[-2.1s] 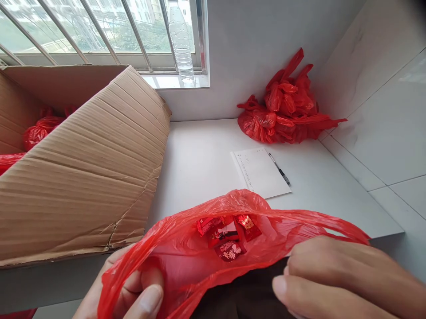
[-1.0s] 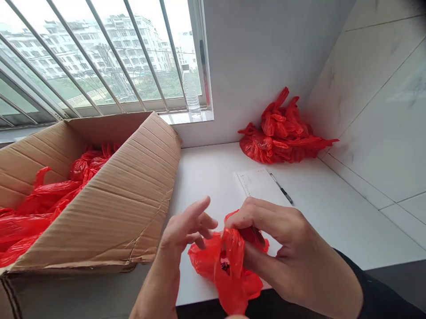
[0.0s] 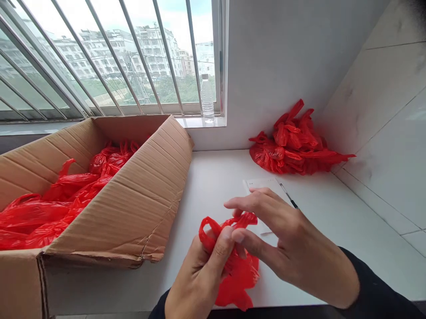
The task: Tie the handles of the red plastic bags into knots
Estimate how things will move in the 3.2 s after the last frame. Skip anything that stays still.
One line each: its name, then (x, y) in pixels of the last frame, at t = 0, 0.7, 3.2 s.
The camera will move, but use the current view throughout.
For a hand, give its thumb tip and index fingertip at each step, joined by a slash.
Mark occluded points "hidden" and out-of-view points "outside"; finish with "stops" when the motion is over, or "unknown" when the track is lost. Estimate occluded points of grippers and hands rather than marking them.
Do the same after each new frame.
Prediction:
left hand: (229, 237)/(236, 249) (223, 245)/(234, 240) unknown
right hand: (237, 239)/(229, 220) (231, 226)/(219, 228) unknown

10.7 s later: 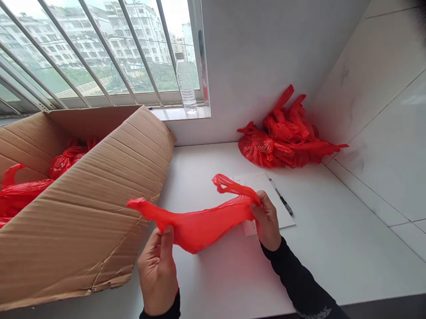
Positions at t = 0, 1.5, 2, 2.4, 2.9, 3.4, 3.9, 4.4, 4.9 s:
red plastic bag: (203, 226) (206, 242) (207, 250) (207, 245) (210, 226) (214, 244) (221, 255) (206, 251) (197, 258)
right hand: (252, 203)/(250, 209) (245, 221)/(255, 226) (237, 223)/(247, 224) (236, 215)/(248, 219) (242, 184)/(248, 193) (241, 187)/(236, 197) (225, 235)/(203, 208) (223, 215)/(222, 217) (200, 230)/(186, 211)

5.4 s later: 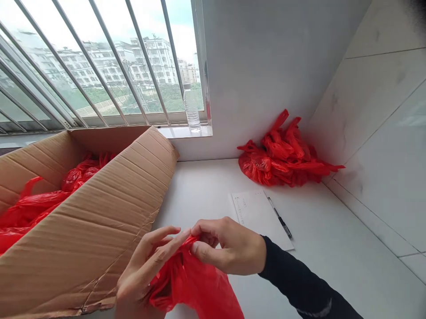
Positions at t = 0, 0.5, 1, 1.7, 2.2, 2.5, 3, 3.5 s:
red plastic bag: (200, 285) (204, 279) (203, 257) (209, 267) (207, 270) stops
left hand: (174, 262)/(190, 242) (167, 281)/(176, 250) (182, 280)/(191, 273) (194, 281)/(199, 248) (199, 292)/(208, 253) (201, 293)/(210, 255) (200, 294)/(207, 254) (201, 286)/(207, 256)
right hand: (195, 251)/(192, 253) (220, 214)/(231, 222) (214, 198)/(210, 207) (201, 217)/(195, 223) (198, 243)/(188, 235) (199, 245)/(190, 234) (198, 246)/(190, 235) (197, 246)/(187, 238)

